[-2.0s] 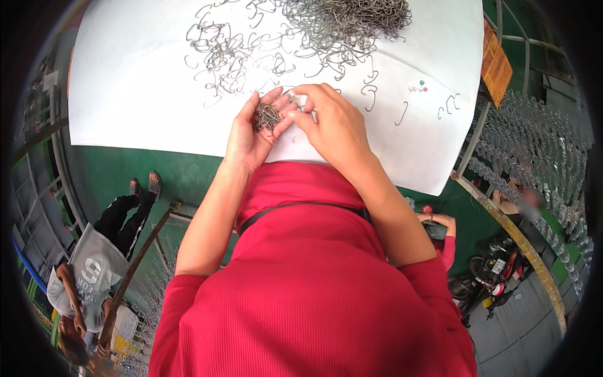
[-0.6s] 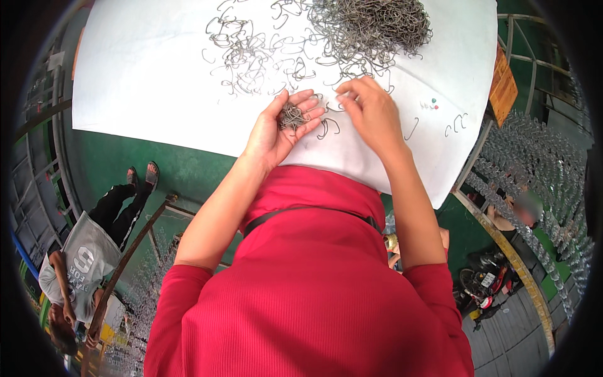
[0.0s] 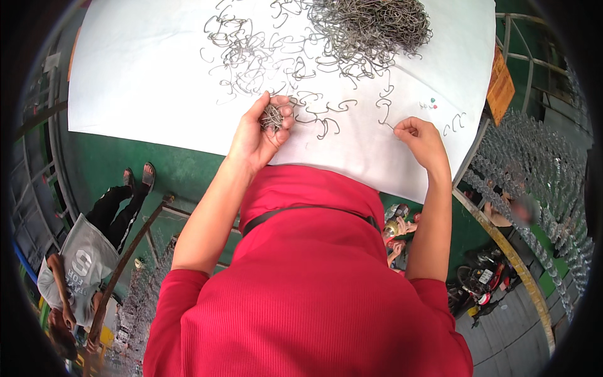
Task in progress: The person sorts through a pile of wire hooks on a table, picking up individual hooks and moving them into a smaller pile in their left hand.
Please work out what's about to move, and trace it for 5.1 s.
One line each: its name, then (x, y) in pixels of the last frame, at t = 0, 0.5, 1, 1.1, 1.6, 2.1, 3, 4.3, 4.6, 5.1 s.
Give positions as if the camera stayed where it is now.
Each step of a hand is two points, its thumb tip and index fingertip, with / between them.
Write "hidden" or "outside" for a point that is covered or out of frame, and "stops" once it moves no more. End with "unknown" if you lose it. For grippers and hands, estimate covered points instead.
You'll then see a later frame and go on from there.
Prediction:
small bunch of wire hooks: (272, 117) (259, 115) (260, 112) (257, 111) (268, 110) (285, 104) (273, 111) (219, 111) (223, 110) (267, 102)
left hand: (267, 93)/(283, 100) (255, 91)/(264, 107) (248, 85)/(272, 98) (245, 87)/(269, 98) (257, 86)/(283, 96) (275, 78)/(300, 88) (259, 87)/(285, 89) (204, 95)/(218, 90) (209, 92)/(225, 89) (254, 78)/(282, 77)
right hand: (397, 128)/(396, 123) (350, 100)/(347, 84) (361, 72)/(363, 67) (366, 77)/(369, 74) (368, 75)/(375, 77) (340, 76)/(350, 76) (330, 85)/(328, 75) (318, 82)/(320, 77) (313, 83)/(316, 79) (314, 79)/(316, 84)

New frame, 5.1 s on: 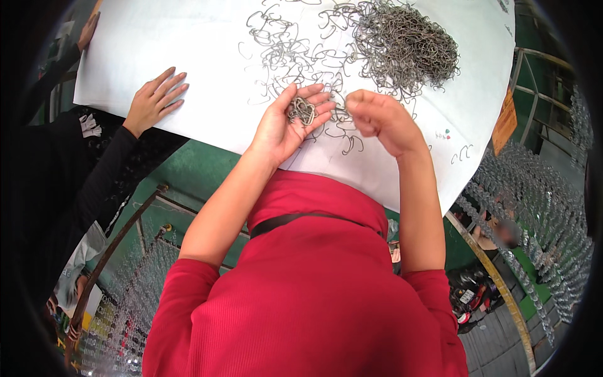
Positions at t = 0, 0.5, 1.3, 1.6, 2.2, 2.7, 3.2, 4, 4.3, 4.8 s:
small bunch of wire hooks: (301, 110) (271, 109) (252, 121) (250, 116) (264, 108) (260, 113) (251, 117) (252, 113) (263, 110) (283, 106)
left hand: (293, 84)/(318, 88) (260, 87)/(282, 84) (250, 90)/(251, 113) (247, 89)/(250, 109) (254, 86)/(271, 90) (252, 93)/(269, 96) (240, 97)/(256, 99) (241, 92)/(257, 94) (254, 88)/(271, 91) (274, 83)/(295, 87)
right hand: (355, 98)/(355, 103) (354, 78)/(357, 60) (315, 45)/(319, 44) (309, 43)/(317, 43) (307, 62)/(308, 63) (343, 69)/(339, 61) (355, 54)/(342, 44) (327, 55)/(333, 54) (347, 64)/(350, 60) (352, 76)/(356, 78)

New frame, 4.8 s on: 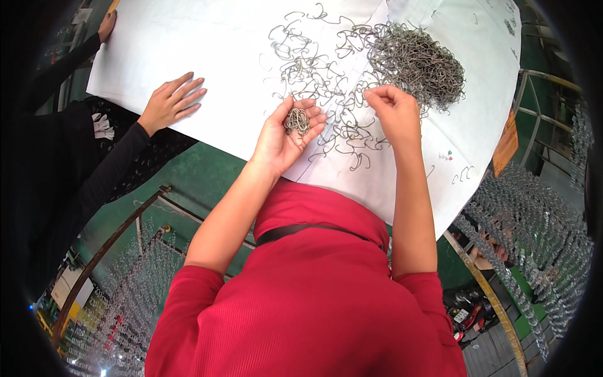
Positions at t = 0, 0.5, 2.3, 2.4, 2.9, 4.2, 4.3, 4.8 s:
small bunch of wire hooks: (297, 121) (272, 103) (253, 116) (253, 116) (253, 117) (295, 110) (292, 112) (287, 118)
left hand: (290, 98)/(310, 103) (263, 83)/(280, 84) (247, 93)/(255, 105) unknown
right hand: (364, 96)/(367, 98) (340, 110)/(346, 96) (368, 58)/(370, 40) (369, 63)/(364, 46) (389, 54)/(385, 39) (356, 89)/(359, 82) (383, 90)/(385, 81) (366, 71)/(370, 69)

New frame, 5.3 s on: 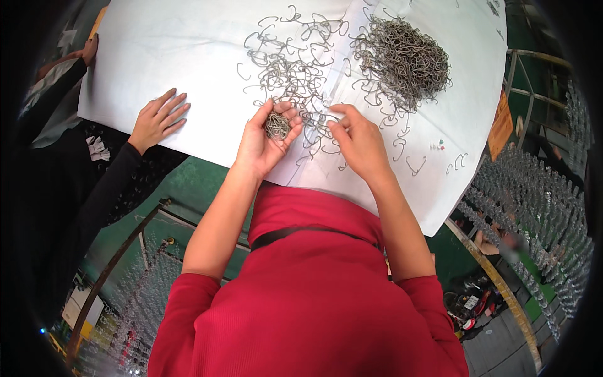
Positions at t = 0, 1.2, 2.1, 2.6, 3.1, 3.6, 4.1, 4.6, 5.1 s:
small bunch of wire hooks: (276, 125) (266, 126) (263, 130) (263, 132) (261, 134) (261, 133) (271, 132) (319, 135) (296, 140)
left hand: (268, 101)/(287, 106) (259, 99)/(269, 111) (261, 102)/(263, 121) (258, 104)/(263, 122) (256, 104)/(260, 124) (259, 105)/(262, 123) (271, 103)/(273, 122) (317, 107)/(339, 116) (298, 108)/(301, 128)
right hand: (330, 124)/(330, 118) (335, 138)/(334, 128) (354, 122)/(365, 96) (360, 111)/(368, 87) (392, 115)/(395, 100) (415, 91)/(416, 79) (391, 121)/(392, 119) (367, 135)/(365, 133) (409, 133)/(407, 131)

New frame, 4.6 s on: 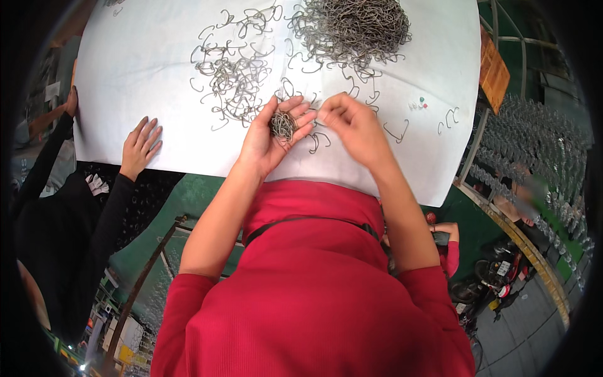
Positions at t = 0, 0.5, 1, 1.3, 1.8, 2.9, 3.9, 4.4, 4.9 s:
small bunch of wire hooks: (282, 124) (259, 134) (259, 138) (289, 134) (282, 140) (273, 137) hidden hidden hidden
left hand: (271, 96)/(299, 100) (254, 103)/(260, 122) (257, 102)/(259, 127) (280, 104)/(305, 114) (280, 109)/(290, 128) (260, 109)/(284, 116) (207, 131)/(207, 159) (195, 142)/(199, 168) unknown
right hand: (328, 111)/(328, 110) (383, 99)/(382, 97) (357, 92)/(362, 95) (329, 122)/(333, 122) (376, 108)/(381, 108) (301, 123)/(305, 121) (340, 140)/(337, 137) (334, 132)/(330, 129) (333, 127)/(329, 120)

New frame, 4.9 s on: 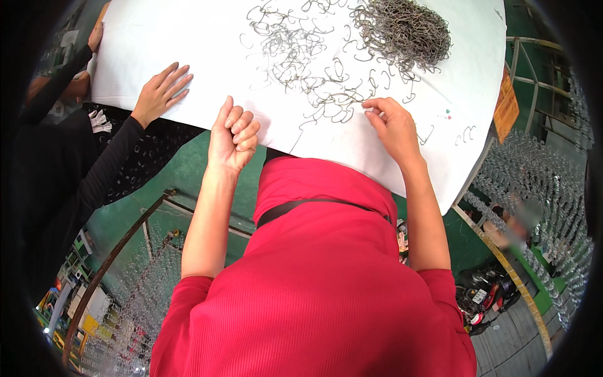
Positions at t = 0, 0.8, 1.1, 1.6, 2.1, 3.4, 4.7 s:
small bunch of wire hooks: hidden hidden (237, 139) (305, 140) hidden (287, 95) (280, 75)
large tangled pile of wire hooks: (406, 32) (406, 32) (406, 32) (401, 29) (394, 19) (420, 34) (420, 34)
right hand: (368, 115)/(366, 109) (314, 126)/(315, 119) (382, 74)/(392, 56) (412, 32)/(432, 14) (417, 11)/(429, 1) (330, 23)/(338, 24) (342, 61)/(346, 56)

